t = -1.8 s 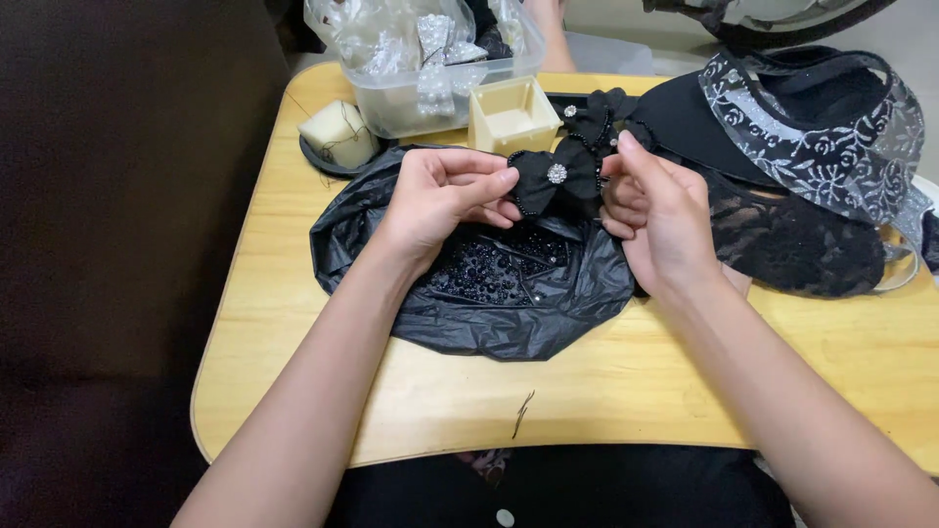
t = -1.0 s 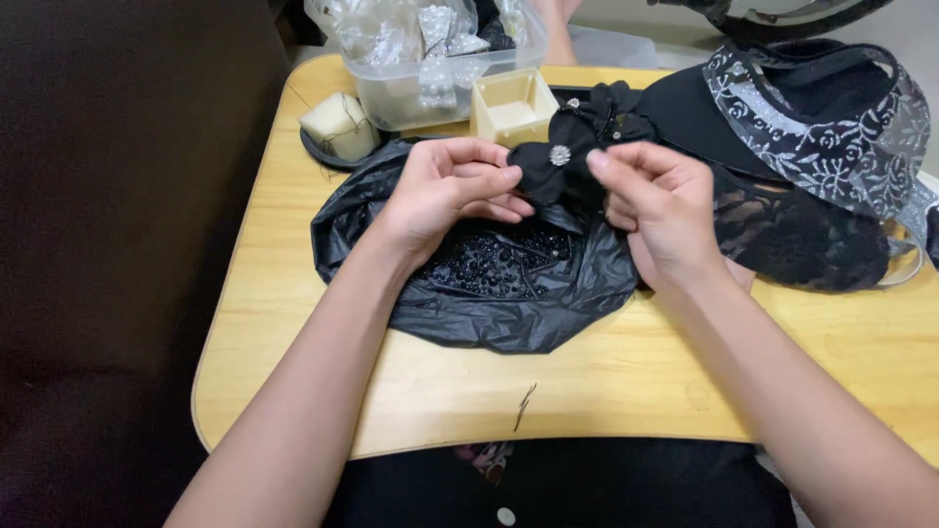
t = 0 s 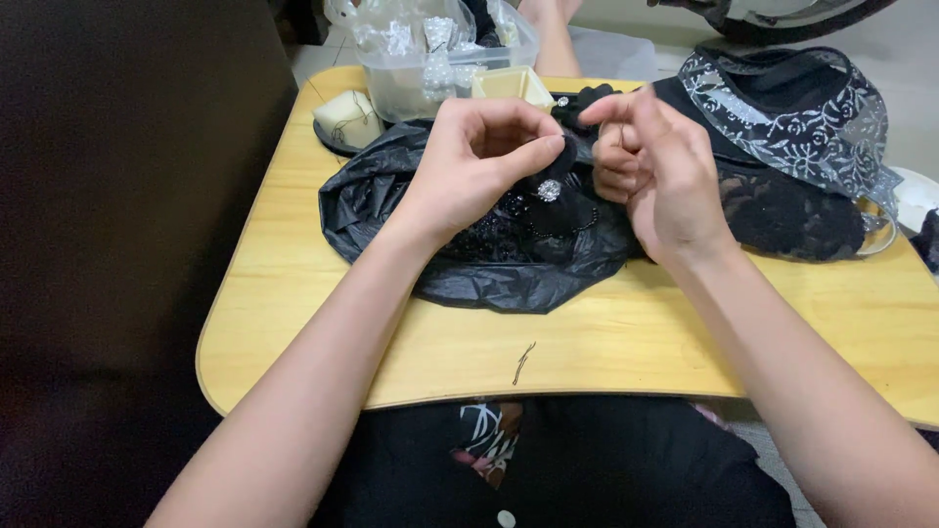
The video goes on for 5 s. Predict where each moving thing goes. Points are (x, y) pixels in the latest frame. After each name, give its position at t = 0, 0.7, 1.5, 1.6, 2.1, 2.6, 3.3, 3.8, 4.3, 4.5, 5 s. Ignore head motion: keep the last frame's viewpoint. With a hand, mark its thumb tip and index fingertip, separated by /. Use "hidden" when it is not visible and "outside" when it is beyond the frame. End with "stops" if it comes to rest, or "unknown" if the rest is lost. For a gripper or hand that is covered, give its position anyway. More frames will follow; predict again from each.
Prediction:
black fabric flower with rhinestone center: (549, 191) (546, 209) (547, 209) (545, 208) (544, 210) (544, 216) (543, 221) (544, 224) stops
sewing needle with black thread: (599, 129) (571, 159) (570, 158) (570, 158) (567, 160) (566, 166) (566, 171) (567, 174) stops
left hand: (554, 147)/(559, 150) (555, 169)/(561, 167) (557, 167)/(563, 165) (556, 167)/(562, 165) (555, 170)/(560, 166) (552, 175)/(558, 171) (552, 182)/(557, 181) stops
right hand: (648, 91)/(589, 118) (577, 154)/(581, 160) (575, 157)/(579, 157) (575, 156)/(578, 157) (571, 160)/(574, 160) (571, 168)/(573, 164) (576, 166)/(578, 168) (573, 171)/(576, 171) (574, 173)/(577, 173) (574, 177)/(576, 175) (575, 183)/(578, 176)

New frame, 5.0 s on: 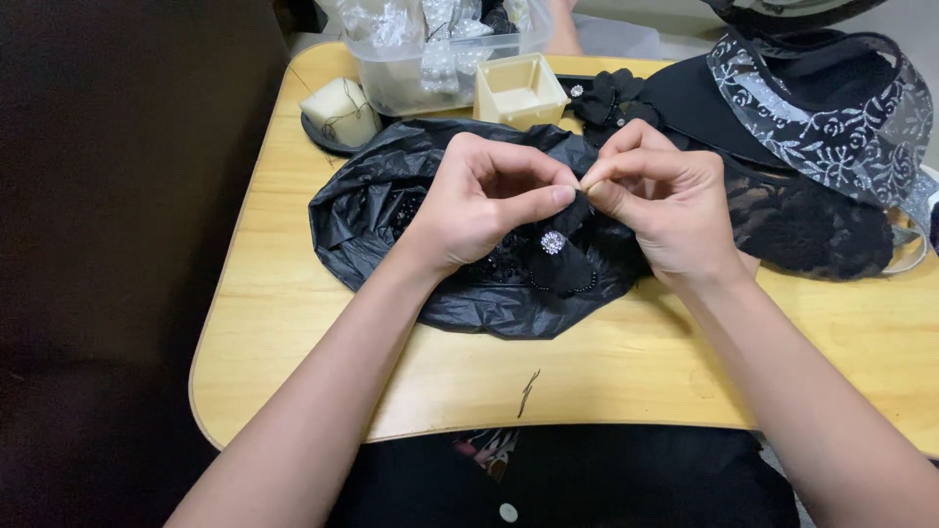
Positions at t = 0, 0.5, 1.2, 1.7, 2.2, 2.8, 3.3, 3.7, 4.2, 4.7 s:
black fabric flower with rhinestone center: (553, 243) (553, 242) (550, 242) (394, 129) (403, 183) (416, 194) (425, 203) (427, 206) (428, 209) (432, 213)
sewing needle with black thread: (580, 188) (575, 183) hidden hidden hidden (509, 263) stops
left hand: (565, 198)/(570, 198) (563, 196)/(569, 196) (557, 201)/(563, 200) (366, 81)/(369, 72) (393, 132)/(390, 131) (404, 141)/(398, 137) (413, 151)/(410, 148) (415, 154)/(412, 150) (415, 157)/(411, 152) (422, 163)/(422, 161)
right hand: (584, 191)/(588, 184) (579, 188)/(582, 169) (565, 204)/(569, 188) (799, 65)/(770, 102) (657, 130)/(648, 130) (528, 272)/(522, 271) (529, 280)/(519, 277) (527, 281)/(520, 278) (527, 281)/(519, 281) (522, 273)/(505, 248)

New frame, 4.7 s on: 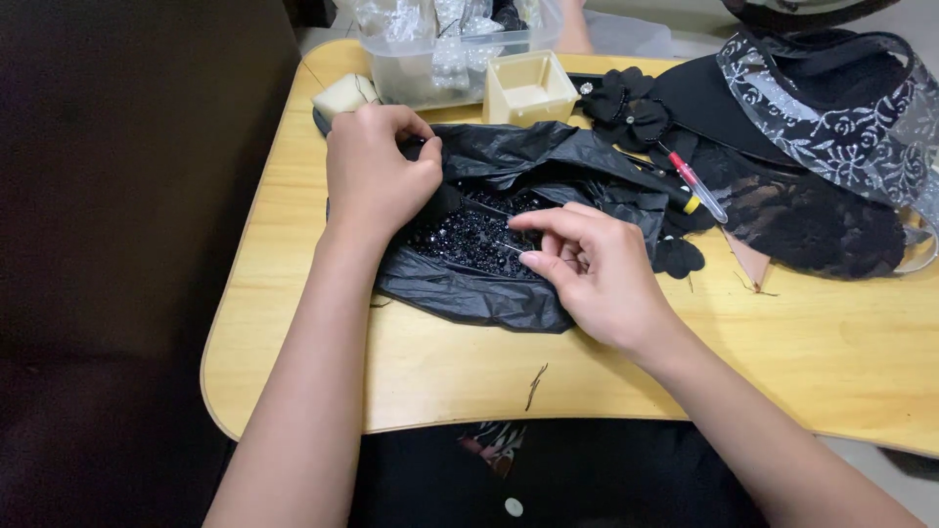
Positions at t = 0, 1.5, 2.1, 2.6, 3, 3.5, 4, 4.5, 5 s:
sewing needle with black thread: (512, 248) (527, 255) (525, 252) (529, 246) (526, 260) (525, 260) (522, 258) (532, 249) (521, 248)
right hand: (529, 252)/(512, 227) (550, 264)/(539, 259) (536, 260)/(533, 258) (551, 257)/(542, 245) (549, 271)/(539, 260) (550, 272)/(540, 264) (542, 269)/(533, 259) (538, 255)/(532, 223) (539, 262)/(532, 248)

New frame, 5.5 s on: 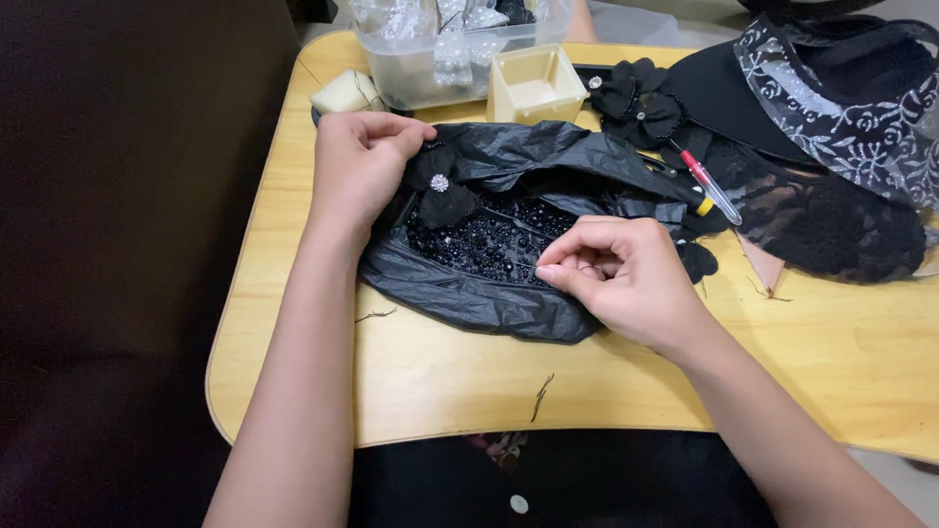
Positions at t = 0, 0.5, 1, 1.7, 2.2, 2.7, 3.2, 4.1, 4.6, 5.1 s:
black fabric flower with rhinestone center: (439, 183) (439, 182) (438, 190) (437, 206) (437, 206) (436, 220) (434, 233) hidden hidden (440, 214)
sewing needle with black thread: (528, 265) (524, 261) (561, 210) (615, 185) hidden hidden hidden hidden hidden hidden
left hand: (421, 138)/(435, 130) (425, 134)/(436, 129) (479, 133)/(482, 124) (619, 204)/(625, 187) (599, 126)/(581, 128) (497, 233)/(489, 219) (449, 220)/(433, 203) (561, 266)/(542, 252) (493, 265)/(484, 255) (538, 211)/(521, 233)
right hand: (548, 276)/(542, 268) (545, 271)/(538, 263) (578, 227)/(573, 215) (614, 198)/(616, 194) (614, 209)/(649, 173) (637, 190)/(652, 183) (647, 192)/(652, 190) (554, 233)/(565, 249) (620, 189)/(622, 217) (571, 230)/(565, 173)

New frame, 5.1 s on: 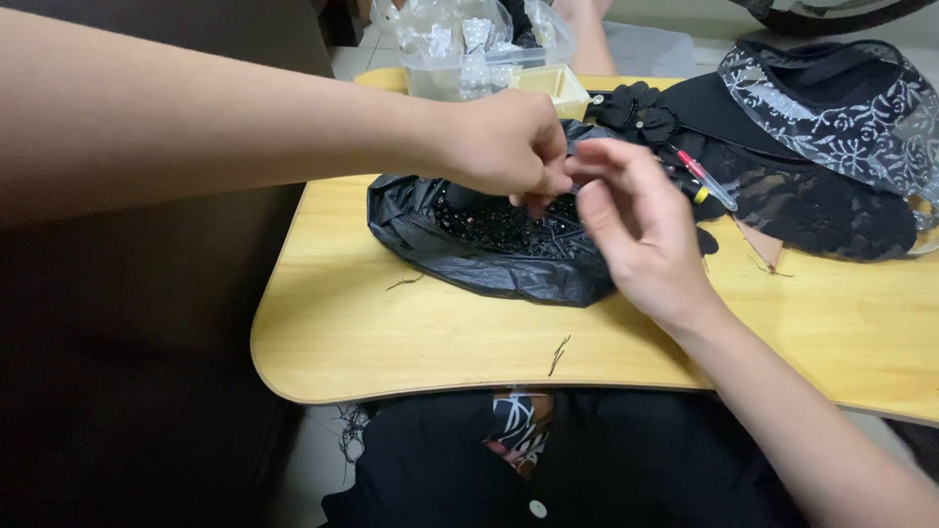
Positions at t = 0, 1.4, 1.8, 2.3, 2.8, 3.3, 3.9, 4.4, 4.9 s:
black fabric flower with rhinestone center: (472, 195) (484, 227) (496, 225) (500, 226) (524, 228) (558, 226) (573, 230) stops
left hand: (556, 188)/(541, 208) (527, 208)/(521, 201) (542, 206)/(526, 211) (543, 214)/(535, 216) (565, 224)/(549, 222) (561, 202)/(563, 200) (565, 208)/(567, 208) (577, 193)/(572, 203) (574, 187)/(577, 197)
right hand: (584, 194)/(578, 150) (591, 198)/(596, 143) (568, 219)/(564, 226) (583, 215)/(571, 211) (619, 181)/(602, 182) (637, 165)/(627, 170) (604, 195)/(600, 184) stops

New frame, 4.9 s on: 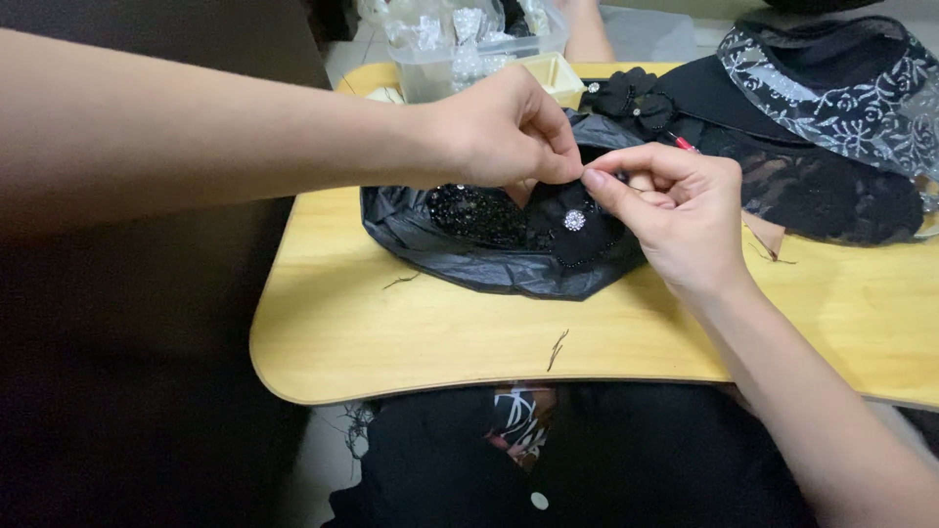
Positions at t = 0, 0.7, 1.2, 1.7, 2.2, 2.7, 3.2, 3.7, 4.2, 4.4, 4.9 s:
black fabric flower with rhinestone center: (574, 220) (443, 180) (465, 222) (478, 231) (427, 151) (466, 196) (491, 187) (467, 134) (470, 181) (470, 197) (458, 199)
sewing needle with black thread: hidden (522, 180) (544, 188) (549, 186) (542, 180) (558, 175) stops
left hand: (568, 175)/(571, 184) (460, 151)/(464, 150) (482, 185)/(485, 189) (510, 204)/(507, 207) (450, 116)/(460, 114) (487, 159)/(490, 163) (510, 153)/(507, 158) (485, 101)/(488, 99) (487, 143)/(487, 144) (494, 166)/(496, 168) (472, 155)/(475, 155)
right hand: (593, 182)/(592, 173) (536, 186)/(533, 186) (560, 196)/(560, 194) (563, 194)/(564, 184) (558, 189)/(555, 189) (574, 183)/(573, 181) (582, 182)/(582, 184) (576, 172)/(574, 176) (573, 178)/(573, 180) (575, 184)/(575, 184) (578, 182)/(580, 186)

